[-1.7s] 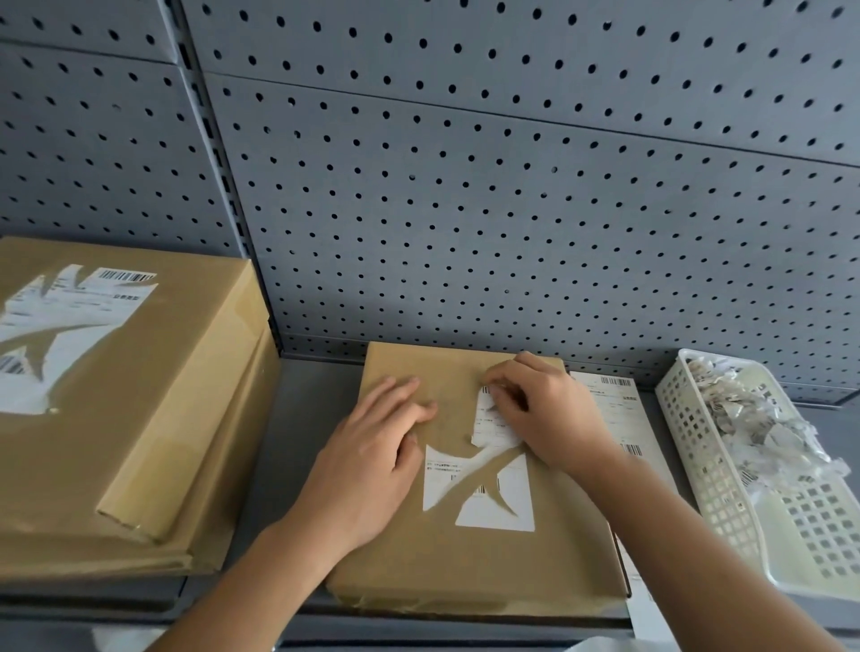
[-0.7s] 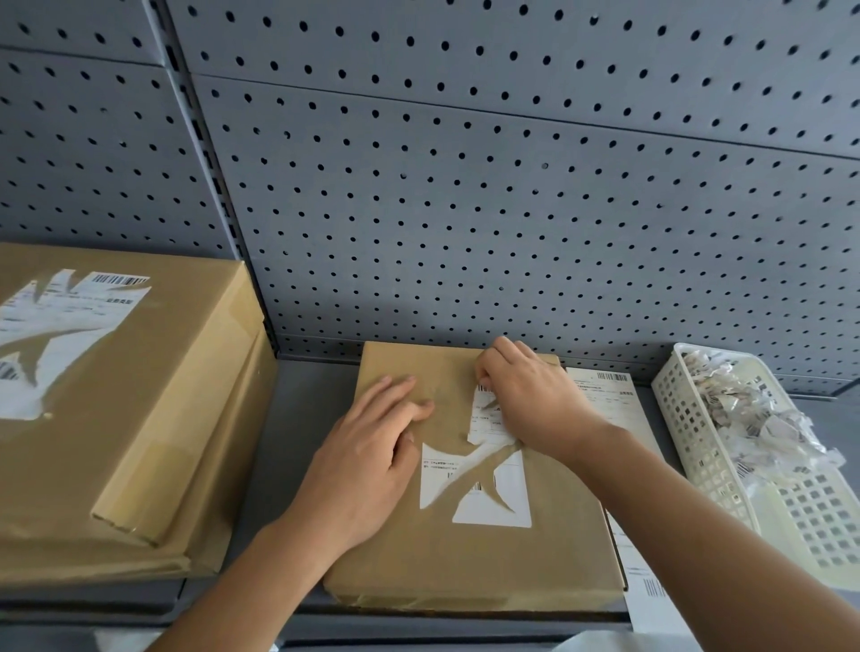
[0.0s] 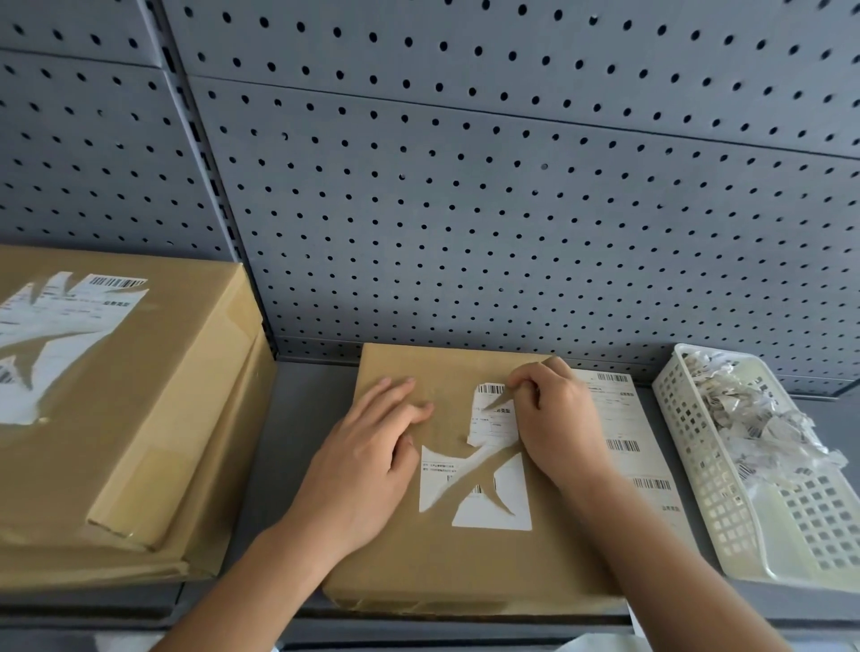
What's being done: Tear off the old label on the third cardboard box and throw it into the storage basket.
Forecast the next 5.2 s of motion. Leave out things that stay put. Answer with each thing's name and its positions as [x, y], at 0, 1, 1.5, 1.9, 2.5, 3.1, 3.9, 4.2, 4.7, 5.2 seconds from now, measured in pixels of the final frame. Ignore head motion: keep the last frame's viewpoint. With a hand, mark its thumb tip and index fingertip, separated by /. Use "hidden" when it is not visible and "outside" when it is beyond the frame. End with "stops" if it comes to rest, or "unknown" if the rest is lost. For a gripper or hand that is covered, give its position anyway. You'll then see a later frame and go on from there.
right hand: [529, 386]/[508, 388] [526, 387]/[503, 390] [517, 390]/[503, 396] [511, 389]/[509, 393] [520, 386]/[521, 392] [519, 385]/[521, 388] [515, 384]/[495, 394] [516, 387]/[505, 395] [524, 386]/[513, 383] [520, 372]/[520, 385]

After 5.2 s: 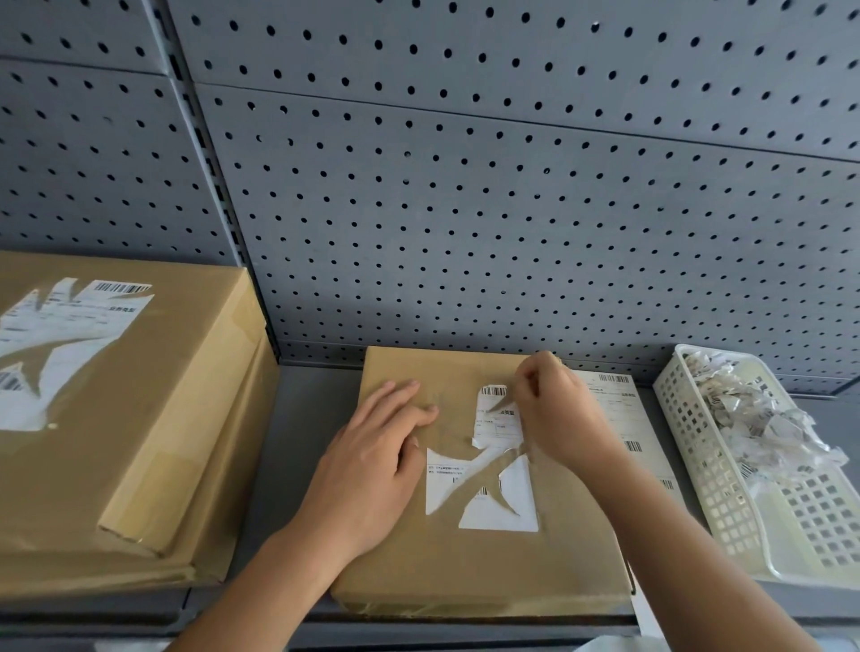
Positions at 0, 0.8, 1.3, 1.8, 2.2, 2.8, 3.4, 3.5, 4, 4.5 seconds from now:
white label scrap with barcode: [492, 395] [492, 401] [529, 409] [514, 423] [533, 409] [708, 396] [784, 438] hidden hidden hidden
right hand: [524, 374]/[524, 386] [510, 389]/[509, 403] [554, 388]/[549, 394] [489, 432]/[487, 408] [514, 413]/[515, 422] [712, 397]/[711, 384] [805, 437]/[786, 431] [802, 435]/[782, 435] [776, 404]/[765, 396] [543, 398]/[525, 397]

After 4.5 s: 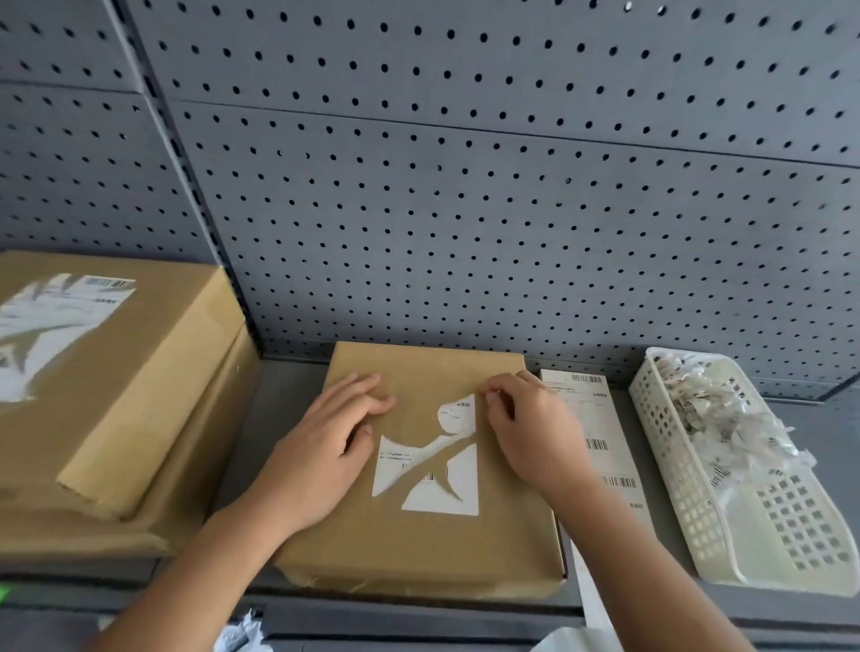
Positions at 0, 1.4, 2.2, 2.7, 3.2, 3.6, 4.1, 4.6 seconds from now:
rounded white label scrap: [457, 417] [457, 417] [457, 417] [457, 417] [453, 418] [492, 393] [553, 395] [716, 422]
right hand: [496, 391]/[482, 390] [483, 393]/[477, 395] [499, 399]/[477, 386] [487, 386]/[480, 391] [470, 402]/[469, 409] [503, 379]/[505, 383] [560, 384]/[553, 373] [733, 410]/[729, 401]

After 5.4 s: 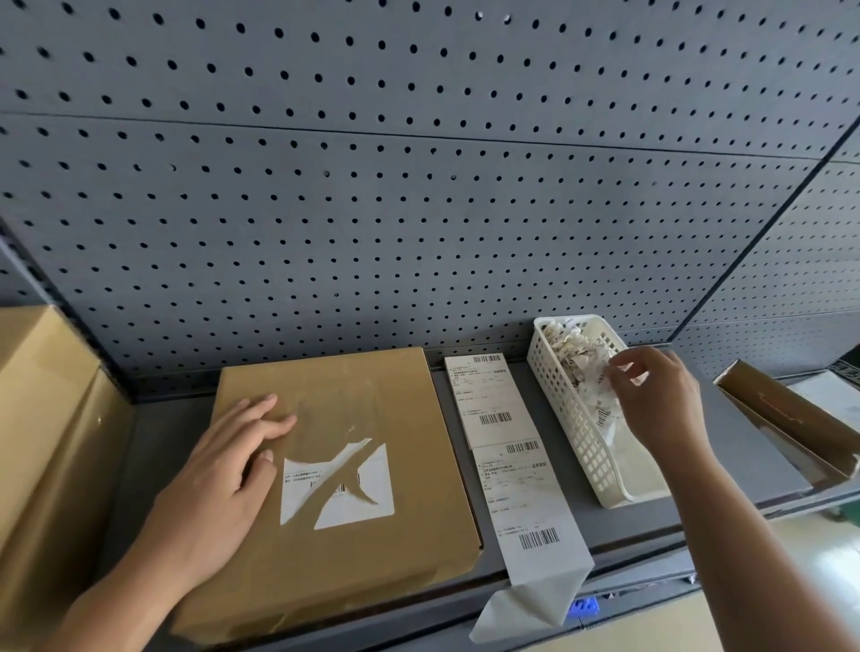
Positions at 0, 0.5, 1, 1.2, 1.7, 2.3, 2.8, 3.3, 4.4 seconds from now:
triangular printed white label scrap: [304, 483] [304, 483] [304, 483] [304, 483] [304, 483] [304, 483] [296, 492] [312, 483] [383, 371]
right hand: [611, 368]/[609, 364] [535, 361]/[525, 358] [422, 390]/[409, 387] [392, 405]/[375, 404] [302, 447]/[283, 453] [301, 453]/[292, 467] [296, 470]/[282, 460] [318, 450]/[307, 462] [396, 379]/[391, 359]

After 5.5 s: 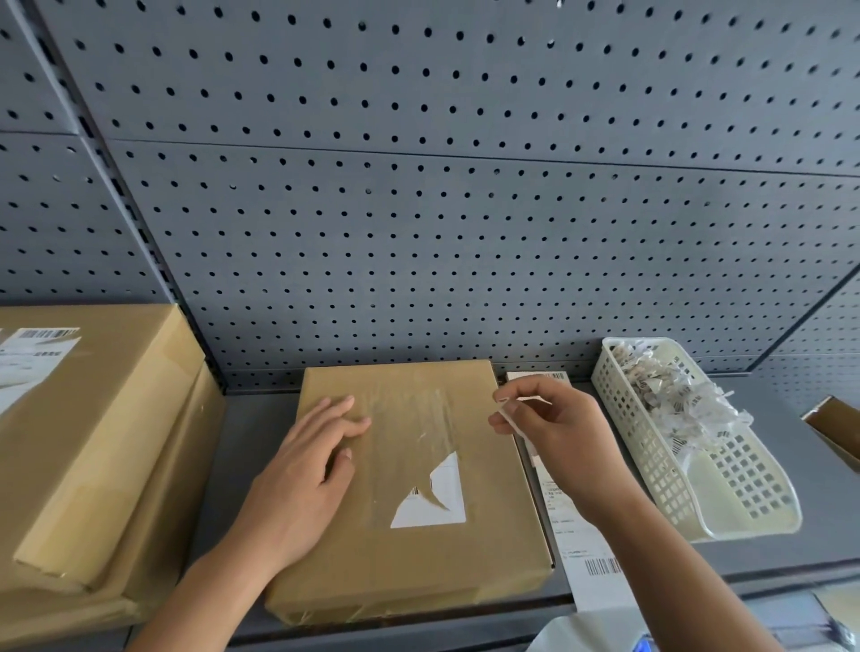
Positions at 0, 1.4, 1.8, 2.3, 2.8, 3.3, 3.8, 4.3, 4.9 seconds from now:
triangular printed white label scrap: [515, 425] [749, 388] [698, 406] hidden hidden hidden hidden hidden hidden
right hand: [510, 402]/[500, 402] [747, 395]/[741, 375] [705, 400]/[697, 401] [707, 396]/[693, 394] [668, 378]/[653, 372] [532, 400]/[519, 399] [474, 451]/[458, 456] [470, 452]/[454, 457] [465, 464]/[457, 468]

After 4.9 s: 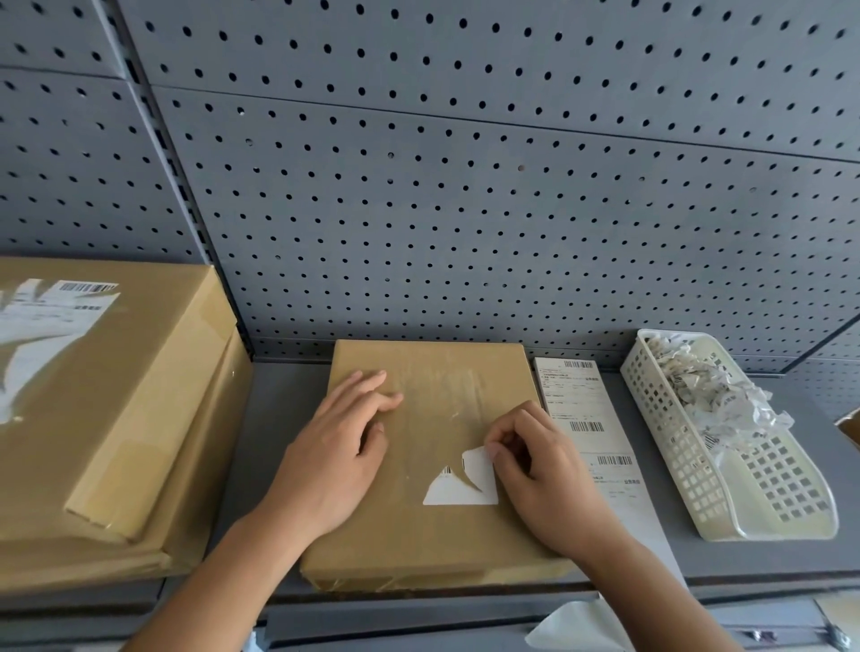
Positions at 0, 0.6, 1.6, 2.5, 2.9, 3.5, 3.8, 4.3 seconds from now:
plain white label scrap: [480, 468] [485, 466] [602, 399] [765, 405] [750, 411] hidden hidden hidden
right hand: [498, 447]/[492, 451] [505, 439]/[494, 445] [613, 394]/[605, 399] [779, 403]/[776, 393] [772, 409]/[761, 402] [745, 403]/[738, 401] [685, 387]/[673, 381] [579, 390]/[568, 387]

